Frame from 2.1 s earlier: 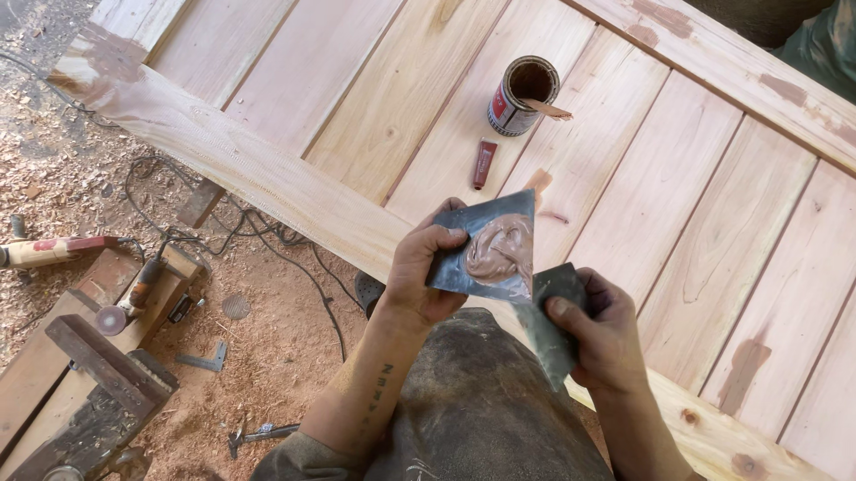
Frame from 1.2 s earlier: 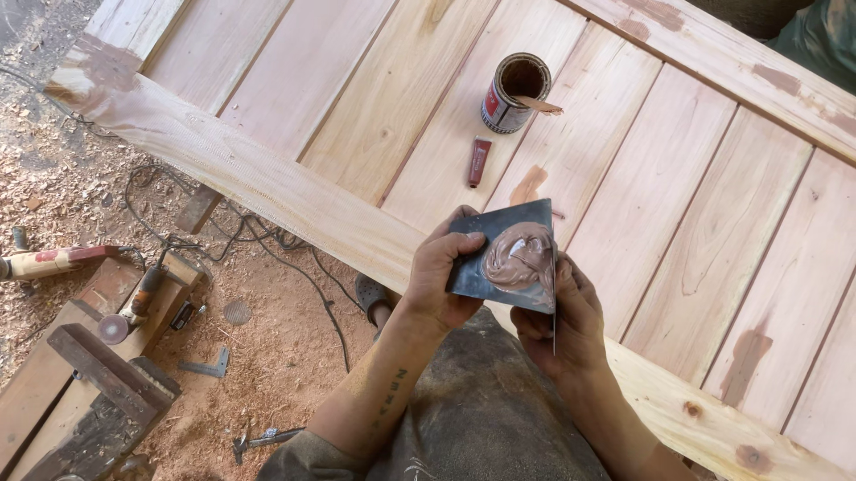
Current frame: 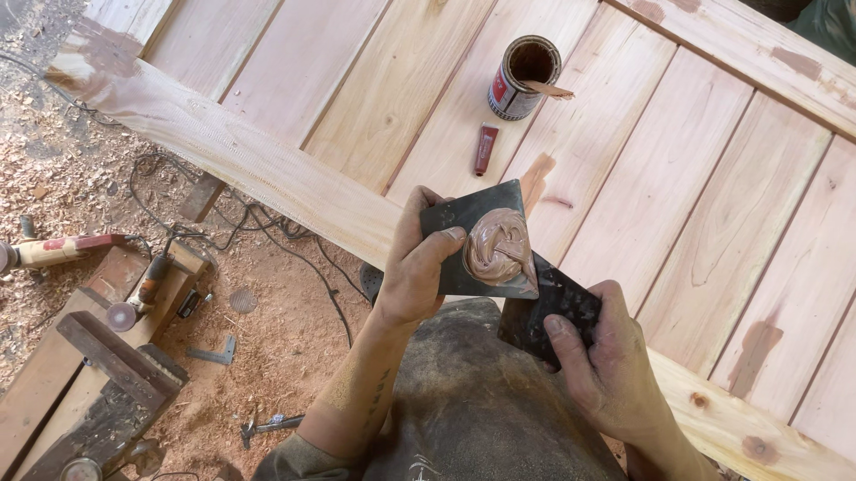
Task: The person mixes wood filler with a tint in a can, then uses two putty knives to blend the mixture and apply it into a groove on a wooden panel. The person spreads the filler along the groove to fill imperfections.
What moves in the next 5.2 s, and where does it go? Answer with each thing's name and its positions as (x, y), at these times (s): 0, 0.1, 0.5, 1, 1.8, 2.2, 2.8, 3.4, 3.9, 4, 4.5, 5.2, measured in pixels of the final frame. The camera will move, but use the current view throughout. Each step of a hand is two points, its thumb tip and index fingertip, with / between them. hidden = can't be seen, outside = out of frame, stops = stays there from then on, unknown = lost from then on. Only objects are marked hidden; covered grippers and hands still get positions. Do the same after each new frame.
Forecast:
dark metal putty scraper: (479, 242) (480, 241) (466, 229) (500, 276) (532, 292) (517, 278) (534, 279) (526, 238) (562, 241) (559, 243) (521, 244) (488, 243)
dark metal putty scraper: (548, 314) (546, 316) (550, 316) (619, 262) (600, 270) (590, 271) (569, 277) (685, 312) (647, 312) (628, 304) (594, 292) (568, 268)
left hand: (456, 231)/(449, 210) (455, 230)/(450, 210) (439, 218)/(435, 196) (479, 254)/(496, 224) (511, 288)/(518, 249) (503, 254)/(520, 223) (520, 231)/(518, 229) (505, 205)/(508, 189) (533, 227)/(547, 183) (529, 230)/(547, 184) (494, 230)/(508, 190) (463, 233)/(474, 201)
right hand: (554, 316)/(575, 315) (550, 318)/(573, 318) (555, 315)/(565, 302) (622, 235)/(650, 217) (603, 242)/(620, 232) (590, 245)/(602, 237) (563, 250)/(573, 244) (693, 283)/(691, 273) (635, 338)/(690, 344) (616, 332)/(638, 313) (588, 320)/(596, 292) (589, 237)/(571, 226)

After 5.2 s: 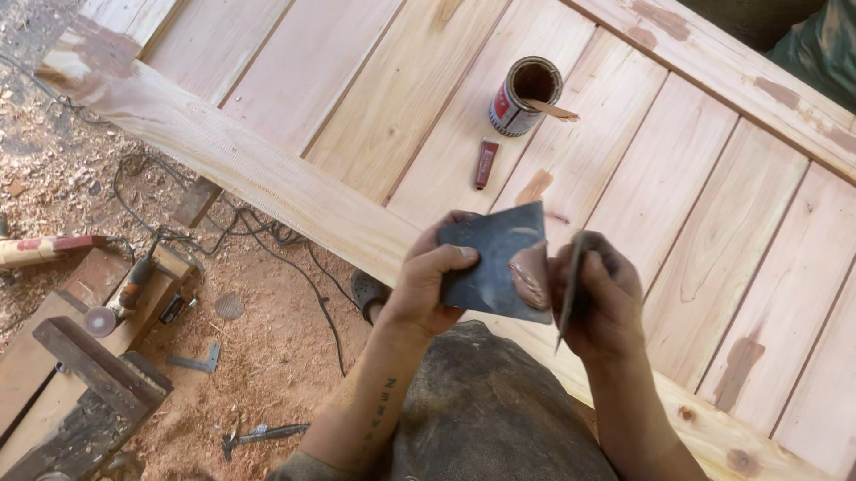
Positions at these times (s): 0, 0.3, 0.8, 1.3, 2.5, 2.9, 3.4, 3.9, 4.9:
dark metal putty scraper: (495, 261) (461, 254) (314, 212) (293, 189) (58, 98) outside outside outside outside
dark metal putty scraper: (571, 287) (516, 299) (431, 220) (381, 268) (220, 157) (186, 158) outside outside outside
left hand: (471, 251)/(481, 219) (433, 242)/(448, 217) (292, 209)/(301, 179) (267, 183)/(276, 156) (24, 76)/(68, 75) outside/(20, 24) outside outside outside
right hand: (592, 258)/(574, 246) (522, 263)/(504, 255) (447, 217)/(465, 214) (391, 268)/(418, 265) (271, 137)/(238, 144) (207, 144)/(205, 154) outside outside outside

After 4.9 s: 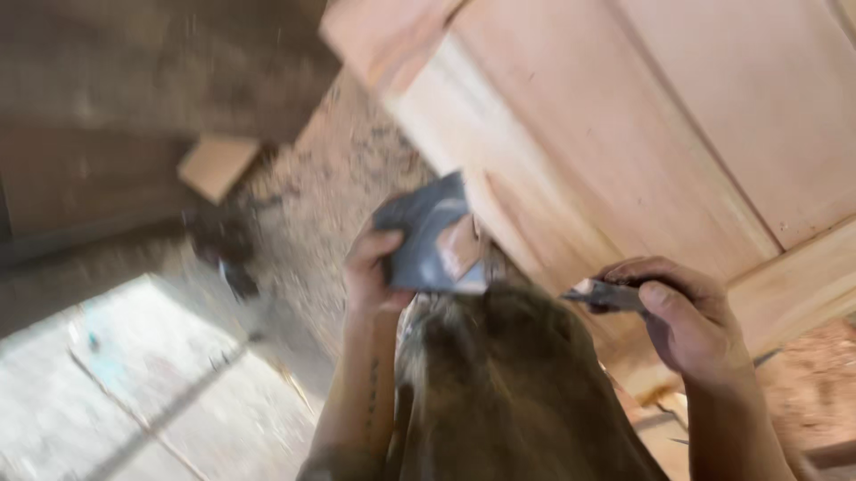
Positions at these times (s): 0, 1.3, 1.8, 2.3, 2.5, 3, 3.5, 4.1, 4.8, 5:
dark metal putty scraper: (431, 237) (614, 15) (624, 3) (633, 2) outside outside (644, 13) (631, 15) (649, 54) (677, 52)
dark metal putty scraper: (609, 295) hidden hidden hidden hidden hidden (534, 130) (616, 115) (625, 136) (617, 176)
left hand: (393, 239)/(413, 196) (582, 1)/(611, 23) outside/(624, 18) outside/(626, 13) outside/(635, 10) outside/(649, 2) (614, 3)/(648, 19) (609, 10)/(643, 16) (638, 50)/(653, 56) (659, 48)/(678, 53)
right hand: (650, 289)/(619, 278) (514, 129)/(527, 120) (517, 136)/(530, 131) (525, 197)/(539, 195) (544, 195)/(554, 192) (538, 254)/(555, 262) (521, 128)/(535, 121) (598, 116)/(605, 111) (609, 139)/(615, 131) (603, 177)/(610, 168)

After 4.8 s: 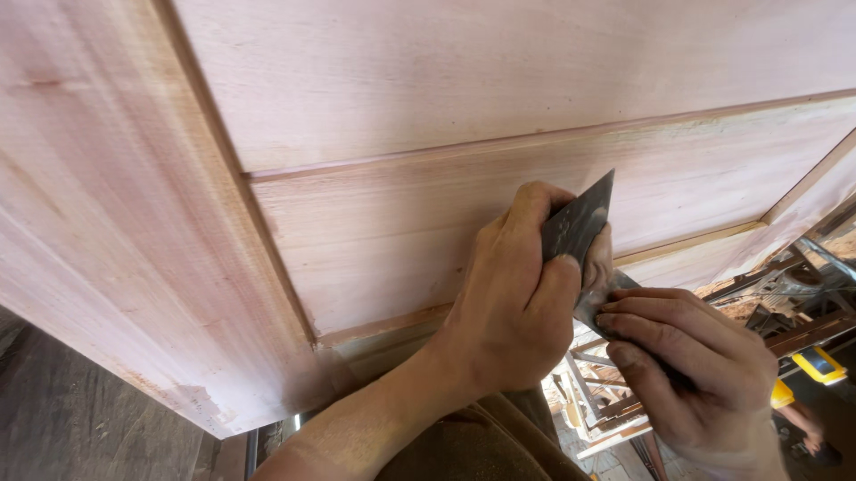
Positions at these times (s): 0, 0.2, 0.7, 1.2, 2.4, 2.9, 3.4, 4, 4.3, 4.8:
dark metal putty scraper: (578, 240) (606, 181) (627, 193) (626, 203) (711, 183) (664, 211) (601, 238) (697, 241) (736, 167) (744, 166)
dark metal putty scraper: (618, 307) (622, 287) (592, 292) (662, 253) hidden hidden (712, 300) (736, 278) (743, 240) (692, 251)
left hand: (561, 254)/(583, 230) (578, 204)/(604, 167) (590, 222)/(617, 170) (581, 241)/(613, 182) (660, 222)/(694, 163) (616, 252)/(648, 189) (564, 268)/(592, 200) (671, 274)/(691, 219) (696, 204)/(714, 147) (696, 208)/(727, 144)
right hand: (608, 338)/(603, 314) (610, 301)/(605, 277) (575, 300)/(579, 294) (607, 278)/(612, 271) (659, 268)/(664, 261) (615, 286)/(623, 279) (702, 307)/(704, 284) (714, 303)/(725, 284) (722, 258)/(716, 239) (687, 259)/(674, 247)

